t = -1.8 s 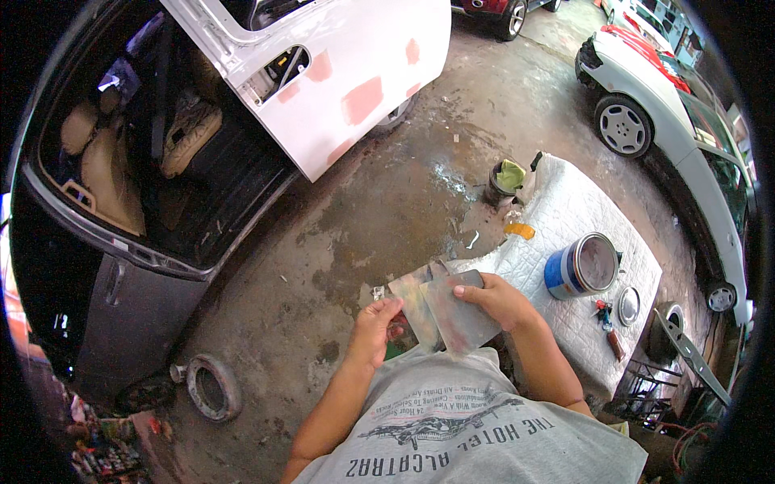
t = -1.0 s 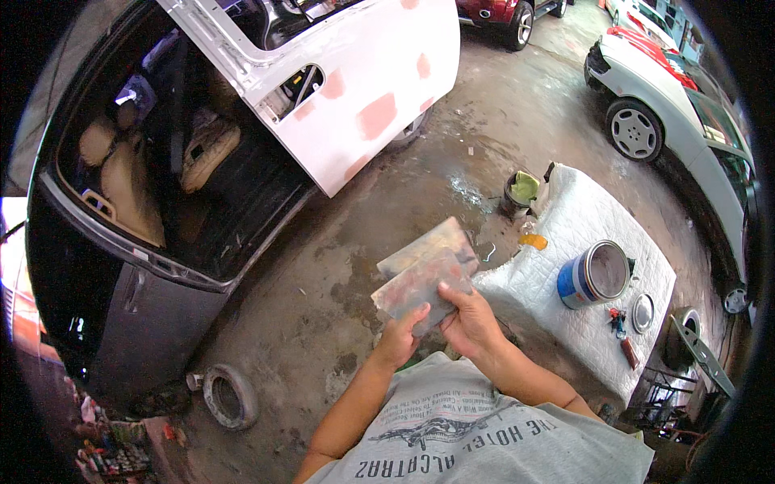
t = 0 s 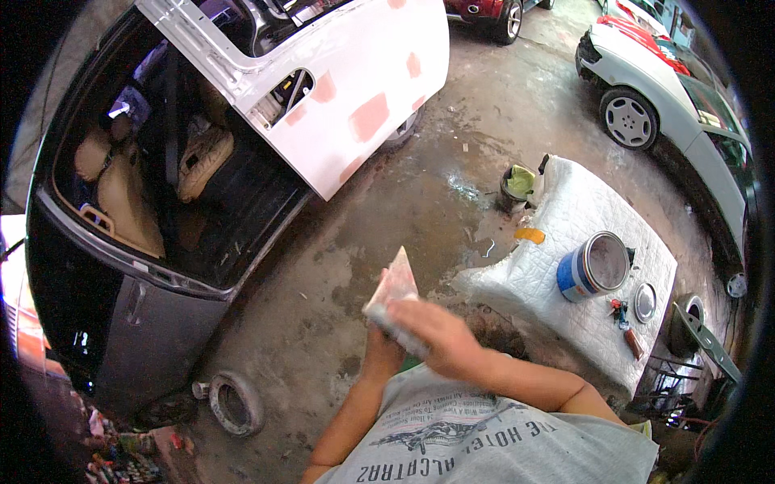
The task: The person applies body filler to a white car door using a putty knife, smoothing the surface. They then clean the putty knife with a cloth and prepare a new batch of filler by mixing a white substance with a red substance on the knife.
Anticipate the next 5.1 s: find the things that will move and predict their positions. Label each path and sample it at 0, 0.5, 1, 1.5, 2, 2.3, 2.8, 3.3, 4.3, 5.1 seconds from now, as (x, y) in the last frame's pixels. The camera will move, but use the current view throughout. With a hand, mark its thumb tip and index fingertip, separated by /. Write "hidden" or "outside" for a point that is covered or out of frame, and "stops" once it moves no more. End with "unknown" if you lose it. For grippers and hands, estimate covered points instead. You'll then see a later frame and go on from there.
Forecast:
metal filler spreader with dark and yellow stains: (397, 328) (438, 298) (411, 343) (394, 359) (400, 326) (447, 273) (435, 319) (452, 248) (460, 311) (459, 303)
grey metal filler spreader with pinkish stains: (395, 287) (379, 303) (383, 307) (396, 296) (398, 287) (384, 318) (368, 312) (410, 320) (424, 314) (406, 318)
left hand: (412, 313)/(391, 276) (354, 312)/(371, 299) (382, 307)/(366, 282) (401, 308)/(403, 282) (409, 335)/(392, 288) (376, 331)/(377, 306) (338, 313)/(356, 299) (405, 332)/(402, 319) (421, 335)/(421, 339) (394, 312)/(394, 299)
right hand: (415, 333)/(393, 305) (450, 322)/(441, 293) (416, 347)/(401, 315) (415, 352)/(390, 330) (414, 328)/(400, 299) (439, 287)/(432, 254) (440, 326)/(426, 297) (454, 225)/(463, 207) (468, 302)/(461, 298) (465, 296)/(458, 293)

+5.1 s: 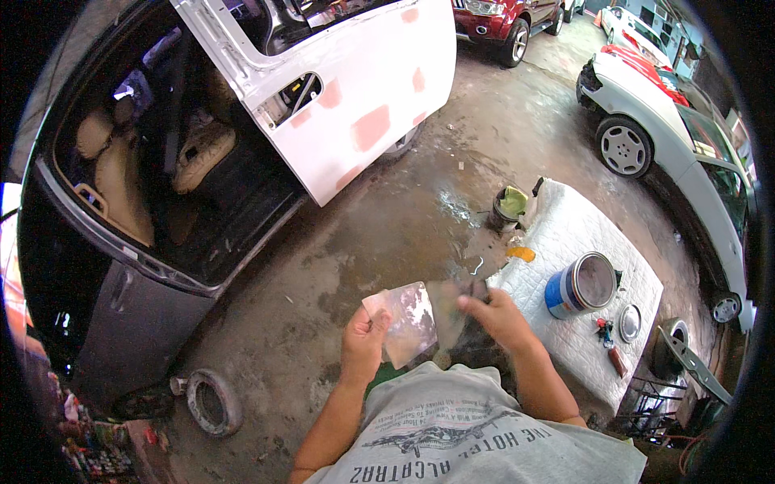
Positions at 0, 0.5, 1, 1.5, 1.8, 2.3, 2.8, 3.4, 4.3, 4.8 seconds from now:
metal filler spreader with dark and yellow stains: (454, 310) (440, 315) (434, 326) (440, 313) (434, 324) (455, 299) (421, 321) (449, 299) (328, 343) (348, 357)
grey metal filler spreader with pinkish stains: (402, 322) (401, 311) (392, 322) (398, 309) (405, 347) (396, 319) (392, 330) (383, 338) (368, 335) (407, 363)
left hand: (391, 315)/(391, 302) (415, 316)/(414, 306) (415, 328)/(419, 319) (411, 321)/(407, 302) (418, 334)/(419, 311) (397, 345)/(405, 311) (402, 350)/(410, 319) (367, 334)/(359, 311) (320, 359)/(331, 349) (352, 383)/(360, 367)
right hand: (461, 303)/(454, 301) (444, 303)/(436, 299) (437, 318)/(433, 312) (445, 305)/(436, 299) (437, 322)/(431, 312) (460, 279)/(450, 274) (433, 302)/(430, 298) (473, 285)/(453, 281) (399, 365)/(403, 353) (401, 383)/(397, 367)

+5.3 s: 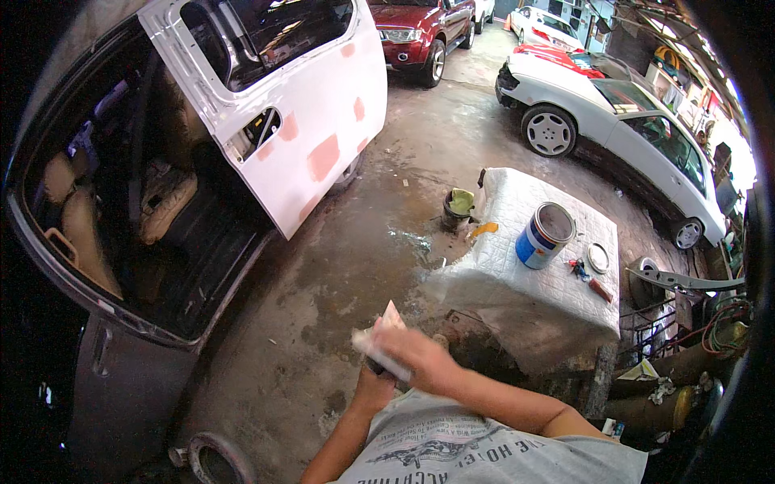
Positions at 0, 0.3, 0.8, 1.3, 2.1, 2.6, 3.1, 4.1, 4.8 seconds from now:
metal filler spreader with dark and yellow stains: (387, 329) (383, 347) (396, 347) (396, 326) (399, 341) (391, 313) (409, 342) (447, 335) (473, 234)
grey metal filler spreader with pinkish stains: (380, 355) (394, 319) (415, 323) (391, 353) (426, 301) (439, 326) (447, 349) (465, 345) (595, 266)
left hand: (402, 368)/(384, 323) (406, 360)/(390, 330) (395, 351)/(394, 331) (409, 362)/(395, 330) (392, 349)/(391, 335) (402, 361)/(404, 360) (316, 324)/(335, 331) (443, 321)/(442, 303) (471, 244)/(467, 238)
right hand: (403, 356)/(382, 333) (406, 338)/(396, 315) (417, 345)/(407, 316) (406, 359)/(393, 332) (431, 292)/(443, 266) (445, 315)/(431, 310) (450, 338)/(444, 335) (467, 341)/(461, 337) (600, 270)/(594, 264)

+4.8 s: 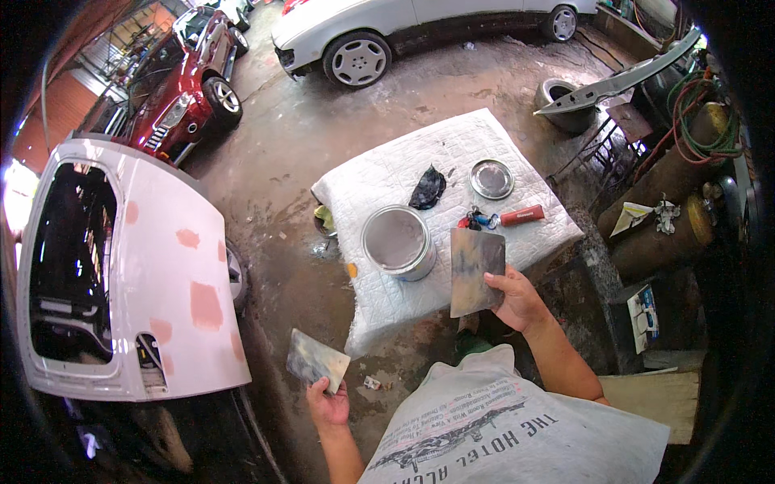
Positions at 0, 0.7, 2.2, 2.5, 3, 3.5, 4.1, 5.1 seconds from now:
metal filler spreader with dark and yellow stains: (317, 359) (314, 229) (275, 252) (247, 287) (219, 295) (349, 383) (287, 300) (357, 205)
grey metal filler spreader with pinkish stains: (477, 271) (455, 250) (344, 247) (284, 323) (280, 356) (373, 227) (374, 243) (415, 250)
left hand: (321, 377)/(316, 366) (320, 231)/(338, 231) (281, 249)/(297, 230) (247, 283)/(259, 262) (222, 300)/(230, 275) (344, 376)/(359, 378) (295, 296)/(308, 294) (360, 207)/(384, 206)
right hand: (487, 279)/(476, 261) (467, 250)/(455, 248) (361, 238)/(351, 243) (295, 317)/(296, 311) (294, 342)/(282, 331) (386, 218)/(367, 230) (385, 250)/(392, 240) (423, 248)/(430, 240)

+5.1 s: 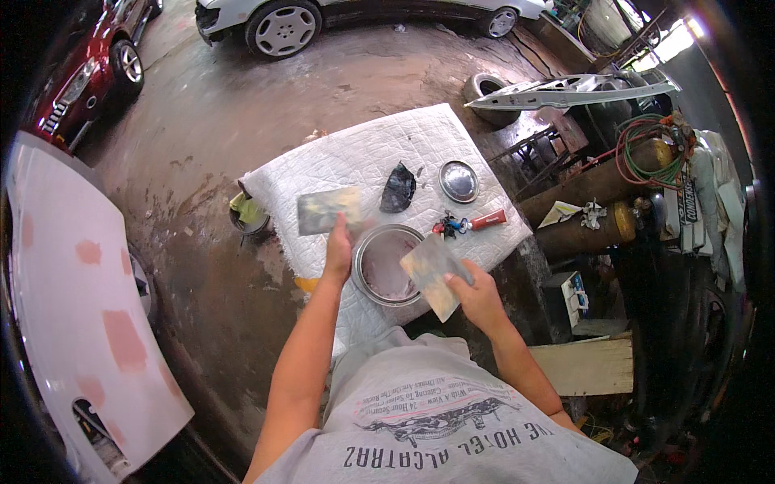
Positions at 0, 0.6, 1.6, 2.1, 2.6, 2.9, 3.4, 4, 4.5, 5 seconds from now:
metal filler spreader with dark and yellow stains: (329, 211) (326, 220) (275, 301) (287, 300) (308, 281) (346, 270) (398, 239) (372, 281) (430, 376) (425, 443)
grey metal filler spreader with pinkish stains: (436, 276) (408, 262) (405, 278) (386, 277) (431, 267) (475, 256) (466, 265) (461, 250) (444, 349) (439, 431)
left hand: (337, 215)/(361, 212) (337, 224)/(361, 223) (281, 315)/(273, 301) (291, 319)/(281, 298) (287, 286)/(303, 274) (333, 267)/(344, 260) (376, 232)/(397, 235) (348, 295)/(362, 268) (412, 395)/(400, 366) (413, 457)/(408, 436)
right hand: (452, 276)/(449, 263) (411, 256)/(415, 252) (401, 256)/(399, 247) (386, 262)/(384, 247) (445, 260)/(435, 251) (490, 246)/(478, 233) (481, 267)/(467, 235) (498, 247)/(495, 237) (449, 351)/(440, 363) (453, 420)/(440, 448)

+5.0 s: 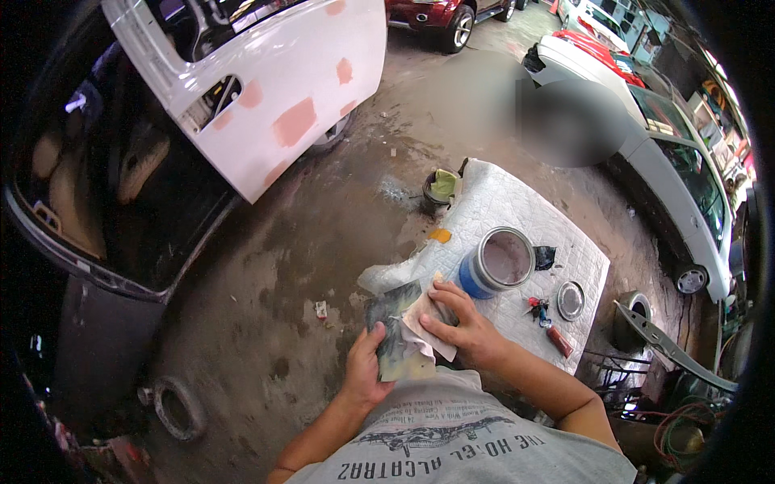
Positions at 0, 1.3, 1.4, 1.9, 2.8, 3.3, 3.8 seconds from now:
metal filler spreader with dark and yellow stains: (398, 332) (330, 312) (331, 313) (313, 316) (315, 345) (375, 366) (388, 330)
grey metal filler spreader with pinkish stains: (431, 321) (352, 345) (354, 355) (367, 375) (404, 333) (396, 299) (399, 279)
left hand: (381, 323)/(398, 313) (314, 323)/(328, 317) (316, 324)/(326, 320) (296, 314)/(309, 308) (290, 340)/(303, 332) (351, 348)/(370, 344) (367, 319)/(380, 311)
right hand: (437, 341)/(421, 323) (372, 363)/(342, 349) (371, 372)/(341, 359) (372, 392)/(343, 376) (407, 348)/(406, 330) (411, 302)/(387, 297) (515, 329)/(505, 330)

